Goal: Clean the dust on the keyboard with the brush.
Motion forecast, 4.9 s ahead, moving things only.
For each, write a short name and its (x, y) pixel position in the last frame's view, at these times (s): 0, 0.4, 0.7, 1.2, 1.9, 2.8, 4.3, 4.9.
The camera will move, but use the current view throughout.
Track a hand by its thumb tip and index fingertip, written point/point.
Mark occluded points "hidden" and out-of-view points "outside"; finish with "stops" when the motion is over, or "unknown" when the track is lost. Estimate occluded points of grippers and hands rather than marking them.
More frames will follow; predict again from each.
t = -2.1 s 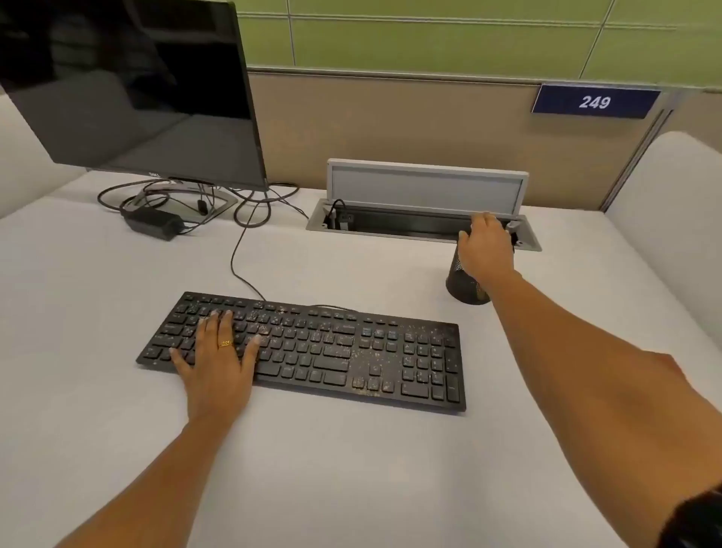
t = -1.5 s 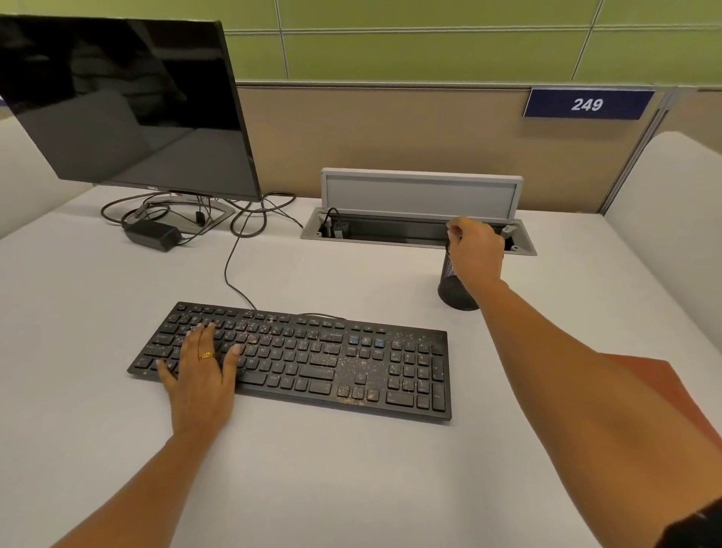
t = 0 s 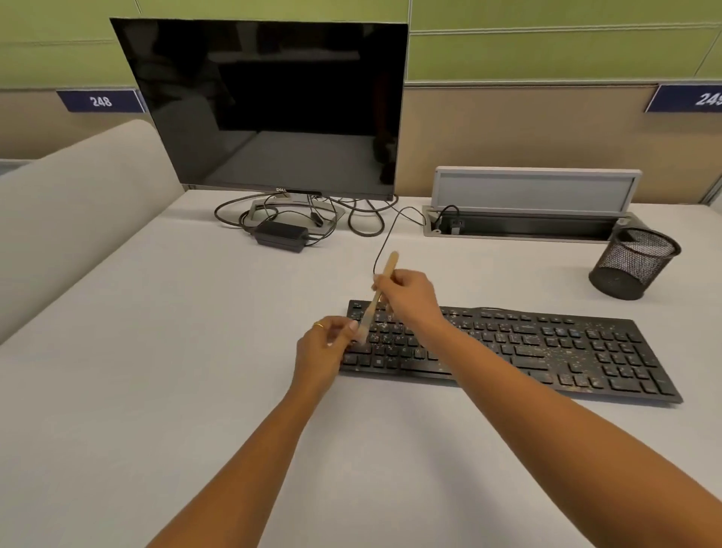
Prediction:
small wooden-handled brush: (377, 297) (364, 284) (379, 279) (373, 273) (380, 284) (389, 277) (362, 288) (389, 283)
left hand: (354, 321)/(354, 325) (372, 360)/(329, 312) (380, 372)/(337, 313) (383, 378)/(344, 314) (380, 373)/(342, 314) stops
right hand: (376, 273)/(371, 288) (361, 270)/(360, 288) (377, 262)/(381, 276) (370, 258)/(371, 275) (379, 269)/(382, 289) (384, 256)/(390, 277) (358, 276)/(361, 302) (385, 265)/(386, 285)

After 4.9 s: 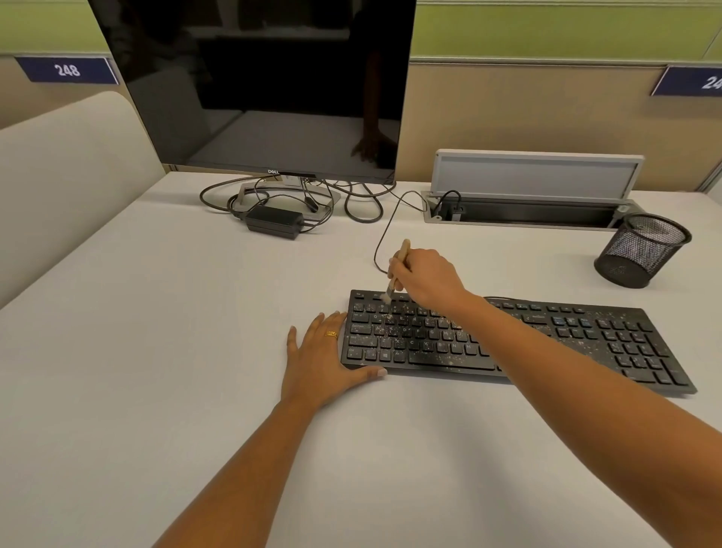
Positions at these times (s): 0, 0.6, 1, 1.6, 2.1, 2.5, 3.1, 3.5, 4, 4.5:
small wooden-handled brush: (396, 272) (408, 273) (407, 272) (399, 271) (406, 272) (419, 270) (406, 277) (421, 268) (425, 272) (441, 273)
right hand: (392, 253)/(392, 275) (404, 252)/(409, 274) (404, 248)/(407, 269) (396, 254)/(401, 276) (402, 252)/(406, 274) (412, 249)/(416, 270) (403, 262)/(406, 285) (417, 252)/(417, 272) (420, 255)/(422, 275) (434, 254)/(436, 274)

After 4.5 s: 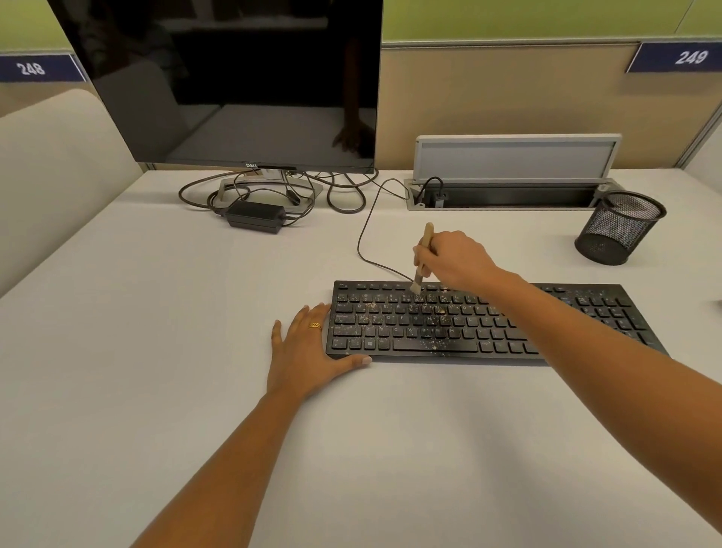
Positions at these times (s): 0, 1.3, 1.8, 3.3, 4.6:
right hand: (414, 240)/(418, 260) (404, 245)/(403, 270) (413, 251)/(422, 272) (426, 243)/(432, 266) (429, 241)/(439, 262)

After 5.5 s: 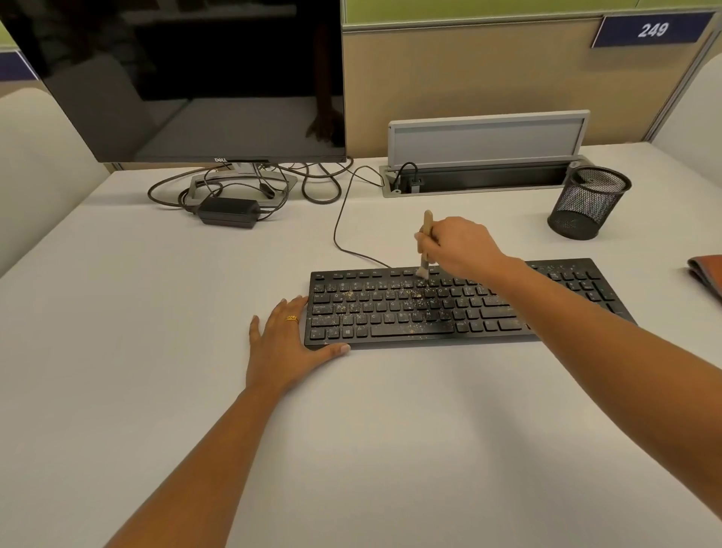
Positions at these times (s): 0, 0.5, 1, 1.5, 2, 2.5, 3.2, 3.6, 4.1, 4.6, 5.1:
small wooden-handled brush: (425, 245) (421, 238) (420, 243) (426, 246) (424, 248) (432, 243) (425, 244) (437, 237) (427, 241) (433, 249) (457, 243)
right hand: (415, 225)/(425, 247) (414, 224)/(420, 247) (412, 229)/(419, 248) (416, 228)/(420, 248) (416, 231)/(418, 254) (427, 231)/(435, 245) (417, 232)/(422, 253) (431, 224)/(436, 246) (418, 224)/(422, 246) (423, 235)/(433, 253) (448, 225)/(449, 250)

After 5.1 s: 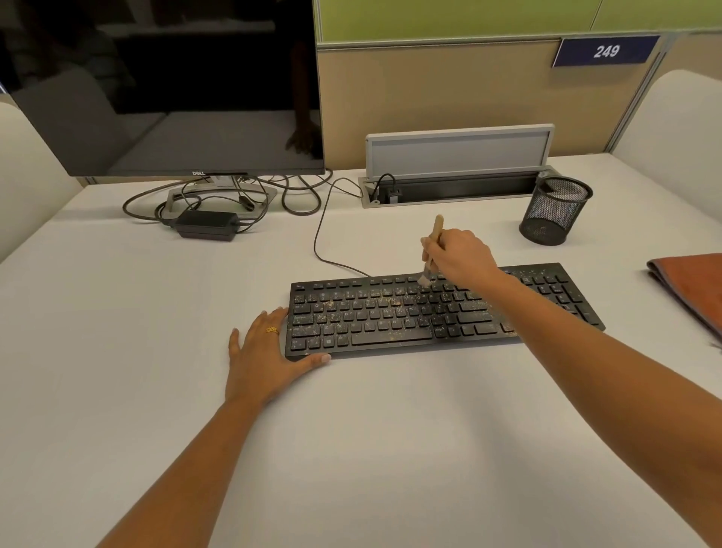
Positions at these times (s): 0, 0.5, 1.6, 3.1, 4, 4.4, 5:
small wooden-handled brush: (432, 251) (425, 252) (431, 249) (449, 251) (454, 251) (466, 242) (461, 246)
right hand: (423, 234)/(425, 258) (418, 235)/(417, 257) (425, 233)/(428, 253) (441, 237)/(445, 257) (449, 235)/(455, 253) (462, 227)/(460, 243) (456, 233)/(459, 251)

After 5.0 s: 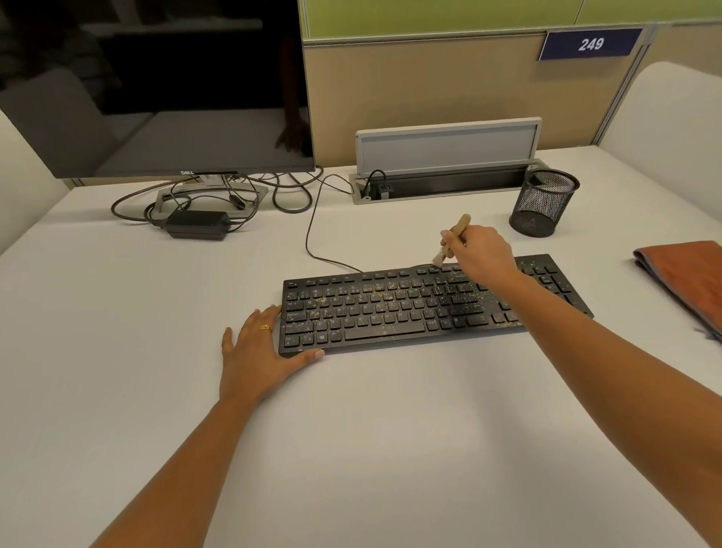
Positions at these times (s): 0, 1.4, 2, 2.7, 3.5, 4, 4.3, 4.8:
small wooden-handled brush: (451, 240) (454, 242) (461, 232) (459, 234) (468, 236) (466, 234) (471, 237) (473, 236)
right hand: (446, 226)/(450, 244) (449, 230)/(448, 251) (455, 218)/(449, 239) (453, 221)/(456, 238) (461, 225)/(468, 243) (461, 221)/(458, 242) (465, 223)/(466, 243) (467, 221)/(476, 239)

